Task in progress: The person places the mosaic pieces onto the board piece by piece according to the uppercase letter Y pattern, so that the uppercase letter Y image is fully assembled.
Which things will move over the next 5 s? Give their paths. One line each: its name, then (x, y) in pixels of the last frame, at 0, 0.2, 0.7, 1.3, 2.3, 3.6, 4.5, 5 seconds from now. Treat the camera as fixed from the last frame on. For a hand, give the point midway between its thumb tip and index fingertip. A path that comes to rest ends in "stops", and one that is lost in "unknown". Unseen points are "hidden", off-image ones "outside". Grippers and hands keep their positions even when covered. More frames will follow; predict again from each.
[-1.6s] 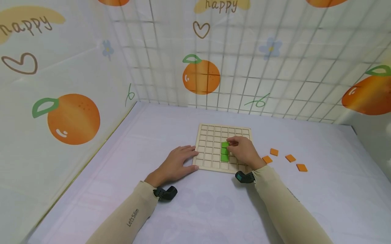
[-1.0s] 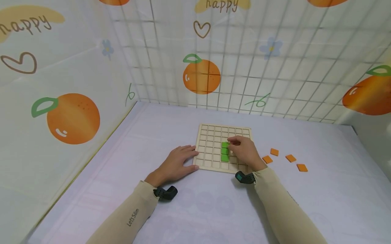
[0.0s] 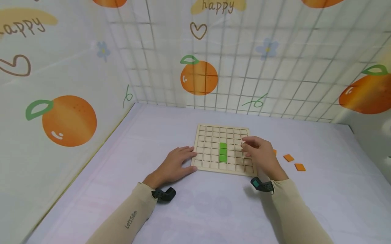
orange square mosaic tile: (266, 159) (266, 159) (266, 159) (266, 159) (264, 159) (268, 152) (264, 148) (259, 147)
right hand: (241, 142) (250, 143) (267, 145) (267, 152) (263, 159) (268, 152) (263, 147) (259, 145)

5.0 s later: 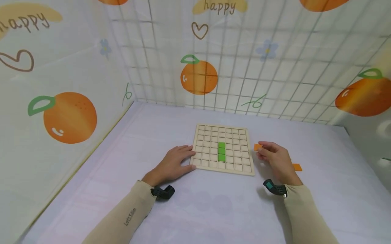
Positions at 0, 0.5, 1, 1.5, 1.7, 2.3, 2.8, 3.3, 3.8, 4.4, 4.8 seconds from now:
orange square mosaic tile: (258, 147) (249, 145) (242, 148) (242, 148) (242, 148) (241, 149) (241, 149) (241, 148) (241, 148) (242, 147) (240, 142)
right hand: (257, 145) (248, 144) (245, 141) (245, 141) (245, 142) (241, 147) (239, 146) (238, 147) (239, 147) (241, 146) (240, 139)

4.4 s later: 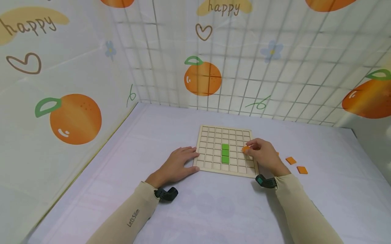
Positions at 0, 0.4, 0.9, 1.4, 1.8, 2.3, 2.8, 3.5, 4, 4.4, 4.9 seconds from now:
orange square mosaic tile: (246, 149) (244, 143) (242, 140) (240, 140) (239, 141) (238, 142) (237, 142) stops
right hand: (245, 148) (244, 141) (241, 137) (239, 137) (237, 139) (236, 139) stops

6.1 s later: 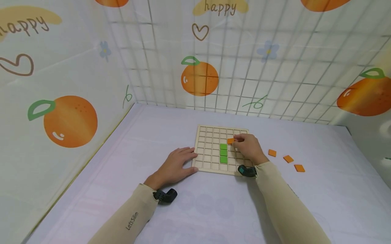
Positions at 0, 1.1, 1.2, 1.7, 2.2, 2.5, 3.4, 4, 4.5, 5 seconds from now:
right hand: (231, 140) (238, 139) (242, 139) (261, 139) (271, 141) (277, 143) (272, 152) (271, 154) (271, 154) (275, 149)

